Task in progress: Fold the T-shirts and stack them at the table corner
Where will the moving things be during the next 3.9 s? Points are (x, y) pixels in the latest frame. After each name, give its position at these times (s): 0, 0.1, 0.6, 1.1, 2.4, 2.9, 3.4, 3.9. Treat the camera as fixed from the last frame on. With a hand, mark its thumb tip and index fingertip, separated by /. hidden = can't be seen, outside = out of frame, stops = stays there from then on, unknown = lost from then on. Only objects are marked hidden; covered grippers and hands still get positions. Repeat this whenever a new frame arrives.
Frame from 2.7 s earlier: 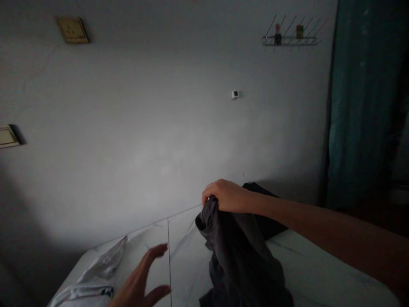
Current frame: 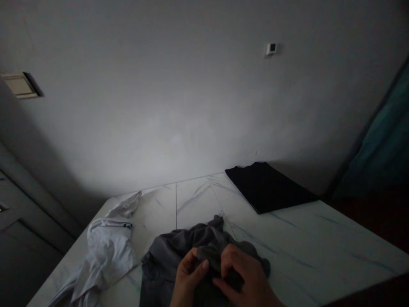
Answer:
dark gray T-shirt: (195, 260) (195, 258) (192, 254) (192, 253) (214, 255) (202, 256) (148, 169) (144, 131)
left hand: (209, 263)/(208, 265) (204, 263)/(201, 263) (208, 269)/(207, 266) (213, 262)/(213, 266) (186, 246)/(178, 260) (186, 251)/(187, 254) (59, 75)/(56, 84) outside
right hand: (217, 278)/(225, 280) (215, 283)/(221, 270) (219, 281)/(221, 275) (217, 286)/(225, 268) (192, 274)/(181, 266) (201, 251)/(197, 252) (231, 98)/(228, 100) outside/(226, 10)

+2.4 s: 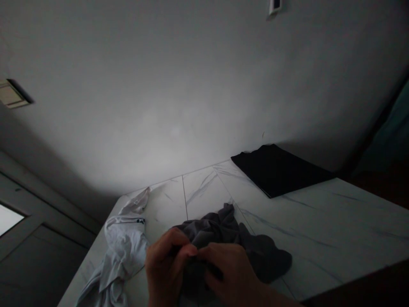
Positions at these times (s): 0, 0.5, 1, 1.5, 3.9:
dark gray T-shirt: (227, 247) (214, 249) (141, 166) (132, 123) (203, 197)
left hand: (195, 242)/(188, 256) (197, 245)/(198, 248) (11, 64)/(17, 79) outside (123, 141)/(124, 144)
right hand: (206, 266)/(194, 260) (212, 246)/(209, 245) (229, 67)/(226, 73) outside (241, 116)/(239, 118)

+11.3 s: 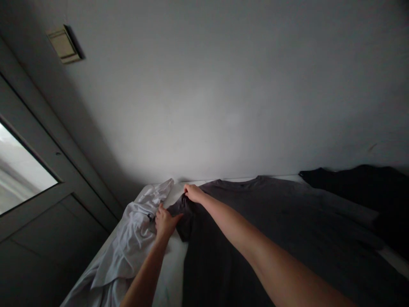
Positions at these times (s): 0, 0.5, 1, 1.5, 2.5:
dark gray T-shirt: (256, 252) (254, 254) (257, 247) (251, 228) (248, 229)
left hand: (179, 214)/(163, 205) (167, 206)/(167, 204) (212, 198)/(213, 188) (213, 178)/(210, 177) (207, 201)/(213, 196)
right hand: (186, 194)/(183, 193) (190, 197)/(188, 194) (245, 201)/(240, 190) (266, 176)/(265, 175) (293, 187)/(290, 181)

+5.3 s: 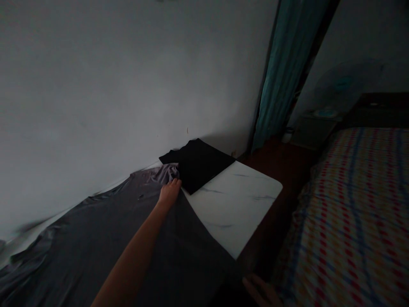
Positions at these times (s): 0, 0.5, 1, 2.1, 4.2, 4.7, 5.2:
dark gray T-shirt: (118, 252) (125, 254) (122, 271) (132, 284) (128, 288) (124, 250) (132, 226)
left hand: (177, 186)/(181, 186) (174, 186)/(176, 185) (172, 199)/(174, 191) outside unknown

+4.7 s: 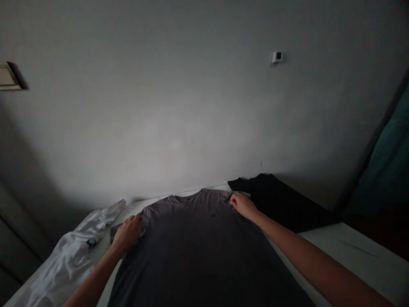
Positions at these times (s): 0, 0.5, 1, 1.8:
dark gray T-shirt: (195, 256) (194, 235) (193, 236) (195, 267)
left hand: (141, 223)/(142, 222) (160, 200)/(157, 202) (156, 200)/(156, 201) (119, 299)/(132, 273)
right hand: (232, 203)/(231, 204) (216, 191)/(217, 190) (215, 187)/(216, 187) (257, 253)/(260, 236)

